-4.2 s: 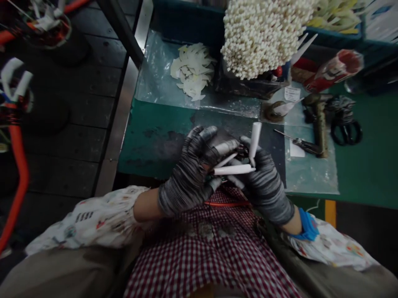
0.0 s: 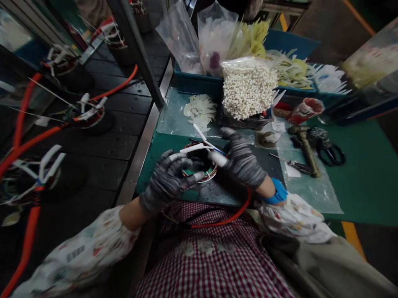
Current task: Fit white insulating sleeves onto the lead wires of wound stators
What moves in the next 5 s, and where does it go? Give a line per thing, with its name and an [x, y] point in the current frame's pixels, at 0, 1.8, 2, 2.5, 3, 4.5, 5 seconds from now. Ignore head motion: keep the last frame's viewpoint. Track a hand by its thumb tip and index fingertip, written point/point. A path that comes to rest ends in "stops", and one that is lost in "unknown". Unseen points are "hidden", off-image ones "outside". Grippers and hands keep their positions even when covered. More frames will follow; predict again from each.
thin white tie: hidden [219, 176] [220, 185] [216, 185] [212, 186] [205, 172] [207, 185]
left hand: [197, 177]/[200, 174] [204, 176]/[199, 172] [205, 177]/[198, 173] [204, 178]/[200, 172] [204, 181]/[201, 172] [201, 177]/[199, 172] [187, 189]/[175, 161]

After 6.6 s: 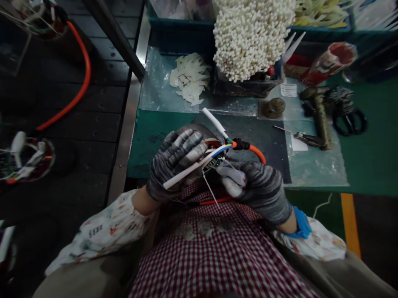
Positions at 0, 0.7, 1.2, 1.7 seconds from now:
wound stator with orange cable: [208, 157] [230, 141] [230, 140] [218, 152]
small translucent glue bottle: [233, 175] [243, 152] [246, 152] [222, 176]
thin white tie: [210, 190] [231, 176] [232, 175] [218, 189]
left hand: [200, 169]/[208, 147] [243, 117]/[228, 118] [246, 115]/[231, 116] [201, 151]/[215, 131]
right hand: [221, 176]/[217, 169] [237, 149]/[237, 144] [236, 150]/[239, 144] [218, 175]/[210, 168]

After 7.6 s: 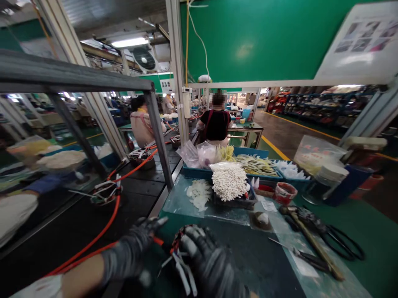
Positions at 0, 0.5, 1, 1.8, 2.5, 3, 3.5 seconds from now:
wound stator with orange cable: [187, 247] [190, 243] [211, 259] [202, 266] [202, 262] [203, 260] [202, 250]
right hand: [181, 270]/[176, 245] [201, 253]/[191, 249] outside/[223, 284] [205, 266]/[197, 258] outside/[214, 294] [228, 297]/[225, 292] [240, 250]/[242, 247]

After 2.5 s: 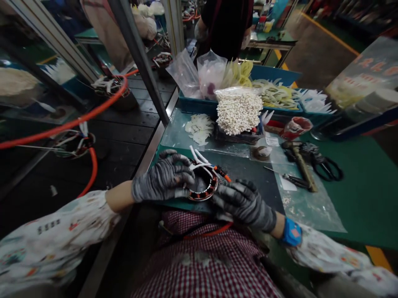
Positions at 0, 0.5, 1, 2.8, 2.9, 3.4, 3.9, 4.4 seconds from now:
wound stator with orange cable: [201, 182] [203, 182] [202, 175] [199, 180] [198, 180] [199, 179] [197, 181] [204, 197]
left hand: [189, 187]/[192, 183] [211, 169]/[212, 165] [221, 183]/[227, 173] [199, 205]/[206, 190] [201, 207]/[208, 190] [208, 203]/[212, 186] [188, 209]/[194, 199] [203, 213]/[207, 177]
right hand: [219, 203]/[211, 200] [224, 204]/[220, 200] [240, 176]/[243, 173] [235, 169]/[227, 172] [233, 172]/[227, 172] [228, 179]/[223, 174] [193, 191]/[186, 188] [204, 214]/[194, 212]

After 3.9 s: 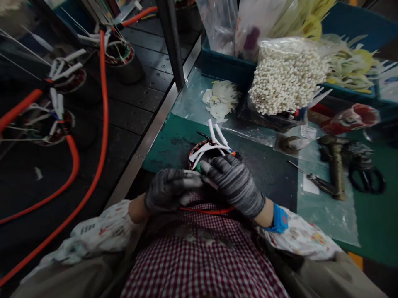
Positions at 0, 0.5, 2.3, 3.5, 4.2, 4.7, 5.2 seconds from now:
wound stator with orange cable: [208, 163] [213, 182] [241, 187] [211, 155] [205, 154] [210, 156] [210, 155]
thin white tie: hidden hidden hidden hidden hidden [236, 181] [216, 173]
left hand: [193, 191]/[202, 183] [208, 198]/[223, 162] [232, 195]/[241, 165] [198, 159]/[207, 163] [185, 164]/[210, 168] [213, 172]/[213, 167] [215, 172]/[219, 168]
right hand: [201, 172]/[194, 167] [208, 198]/[198, 194] [239, 198]/[240, 189] [231, 149]/[227, 138] [310, 117]/[301, 114] [271, 186]/[270, 183] [217, 158]/[215, 156]

